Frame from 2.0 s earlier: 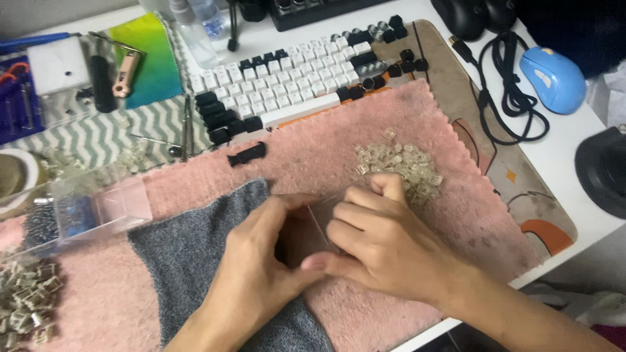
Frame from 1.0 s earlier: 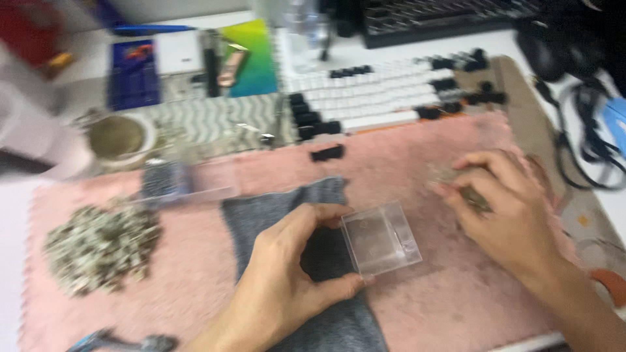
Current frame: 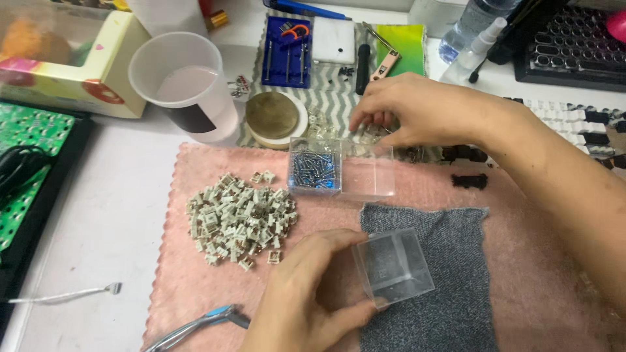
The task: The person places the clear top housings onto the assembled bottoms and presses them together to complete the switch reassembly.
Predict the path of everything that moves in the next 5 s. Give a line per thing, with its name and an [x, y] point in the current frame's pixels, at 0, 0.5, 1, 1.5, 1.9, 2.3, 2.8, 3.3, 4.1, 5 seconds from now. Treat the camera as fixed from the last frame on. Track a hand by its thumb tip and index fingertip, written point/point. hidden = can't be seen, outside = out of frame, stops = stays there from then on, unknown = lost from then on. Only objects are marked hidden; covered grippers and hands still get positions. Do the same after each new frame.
small bunch of clear top housings: [370, 140] [367, 138] [384, 126] [383, 265] stops
large bunch of clear top housings: [321, 125] [321, 125] [321, 125] [321, 125] [321, 125] [321, 125] [321, 125] [331, 128] [334, 127] [384, 131]
right hand: [375, 158]/[354, 133] [367, 166]/[352, 154] [371, 144]/[366, 145] [416, 270]/[400, 275] [397, 195]/[377, 186] [366, 163]/[315, 133] [344, 151]/[313, 147] [351, 159]/[310, 149] [343, 150]/[324, 148] [396, 155]/[376, 157]

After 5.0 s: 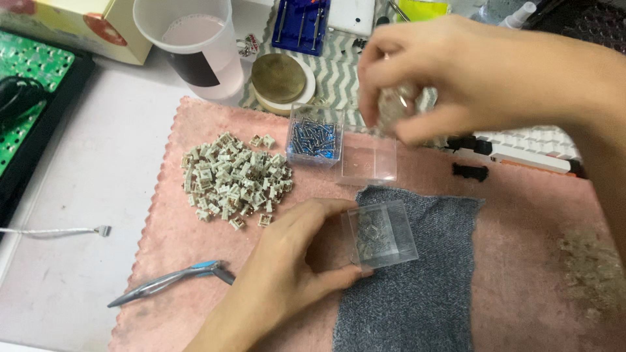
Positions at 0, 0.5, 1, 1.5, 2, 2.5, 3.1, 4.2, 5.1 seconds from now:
large bunch of clear top housings: [395, 106] [373, 224] [374, 244] hidden hidden hidden hidden hidden hidden
few clear top housings: hidden hidden hidden hidden [318, 97] [318, 97] [325, 95] [337, 97] [408, 221]
right hand: [404, 130]/[384, 130] [399, 260]/[390, 267] [429, 150]/[392, 139] [357, 118]/[349, 106] [405, 242]/[371, 229] [337, 124]/[293, 110] [332, 122]/[310, 110] [327, 120]/[311, 111] [416, 238]/[386, 228]

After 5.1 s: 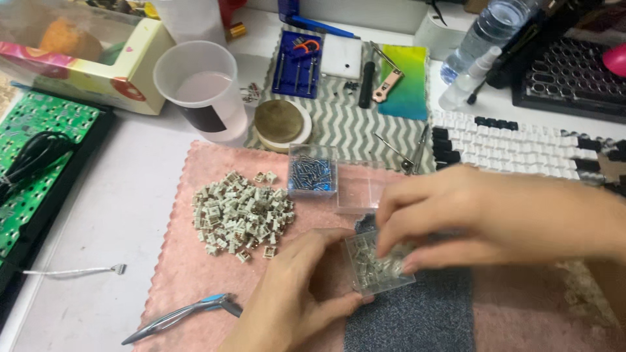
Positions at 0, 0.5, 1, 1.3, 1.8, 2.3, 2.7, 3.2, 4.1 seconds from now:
small clear square plastic box: [378, 262] [380, 262] [374, 262] [374, 260] [375, 262] [375, 261] [375, 262] [394, 276] [465, 322]
left hand: [369, 305]/[352, 234] [370, 305]/[353, 234] [366, 302]/[352, 236] [367, 300]/[350, 236] [367, 303]/[350, 239] [367, 302]/[349, 239] [367, 303]/[351, 238] [379, 320]/[365, 241] [396, 349]/[397, 266]
right hand: [406, 270]/[379, 262] [342, 131]/[338, 121] [360, 150]/[356, 145] [371, 182]/[353, 181] [340, 168]/[327, 162] [344, 161]/[330, 160] [343, 162]/[324, 153] outside/[400, 242] outside/[470, 293]

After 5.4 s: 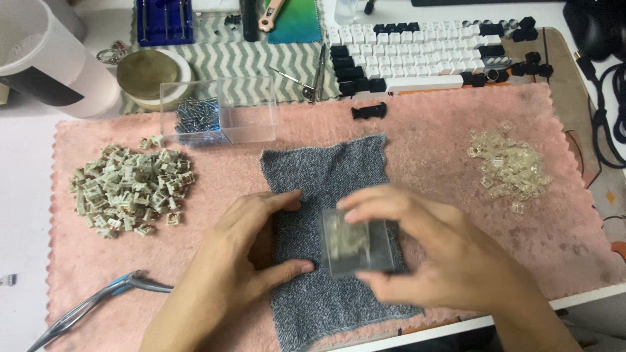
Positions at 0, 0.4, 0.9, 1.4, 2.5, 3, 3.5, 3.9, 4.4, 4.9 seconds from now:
small clear square plastic box: [358, 242] [361, 231] [353, 235] [347, 240] [344, 233] [345, 241] [344, 231] [342, 236] [341, 237] [326, 243]
left hand: [312, 270]/[299, 201] [312, 271]/[301, 200] [312, 270]/[300, 198] [311, 269]/[298, 200] [310, 272]/[297, 204] [307, 271]/[294, 204] [308, 271]/[296, 205] [310, 285]/[298, 204] [313, 290]/[302, 206] [306, 278]/[301, 214]
right hand: [370, 281]/[355, 221] [366, 273]/[358, 208] [364, 273]/[355, 214] [359, 272]/[350, 220] [342, 273]/[354, 164] [352, 276]/[346, 197] [350, 266]/[346, 194] [343, 265]/[337, 201] [341, 269]/[335, 204] [326, 320]/[327, 258]

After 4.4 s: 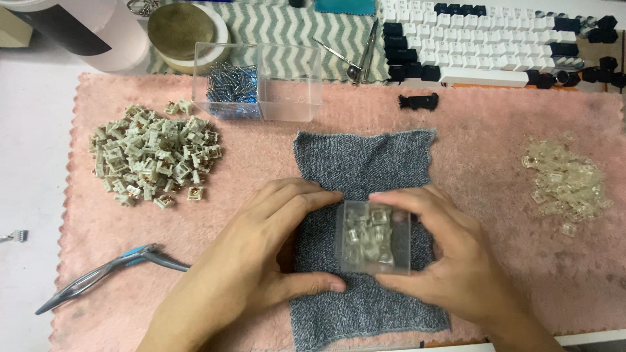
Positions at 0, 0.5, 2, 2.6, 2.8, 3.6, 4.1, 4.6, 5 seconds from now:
left hand: [346, 295]/[341, 200] [340, 281]/[340, 209] [343, 274]/[339, 214] [347, 287]/[344, 219] [346, 286]/[344, 221] [346, 276]/[342, 215] stops
right hand: [368, 271]/[374, 200] [353, 327]/[359, 258] [346, 281]/[365, 225] [340, 283]/[369, 236] [343, 284]/[373, 245] [341, 286]/[369, 230] [346, 284]/[374, 247] [351, 312]/[368, 260] [349, 319]/[363, 233]

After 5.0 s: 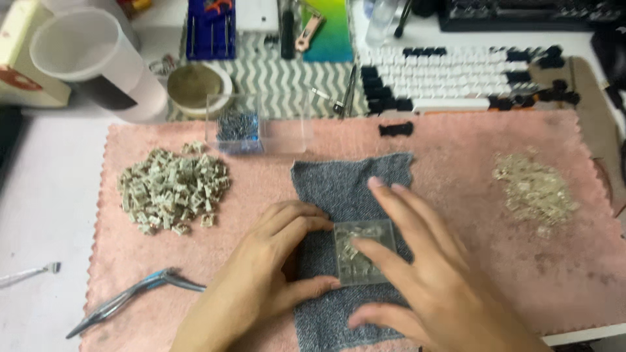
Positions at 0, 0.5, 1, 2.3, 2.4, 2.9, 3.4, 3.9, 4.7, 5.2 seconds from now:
right hand: [347, 324]/[354, 245] [338, 329]/[359, 282] [340, 310]/[340, 239] [351, 299]/[360, 240] [352, 299]/[358, 234] [356, 295]/[371, 232] [351, 296]/[355, 250] [355, 303]/[372, 264] [342, 301]/[372, 284] [347, 304]/[354, 242]

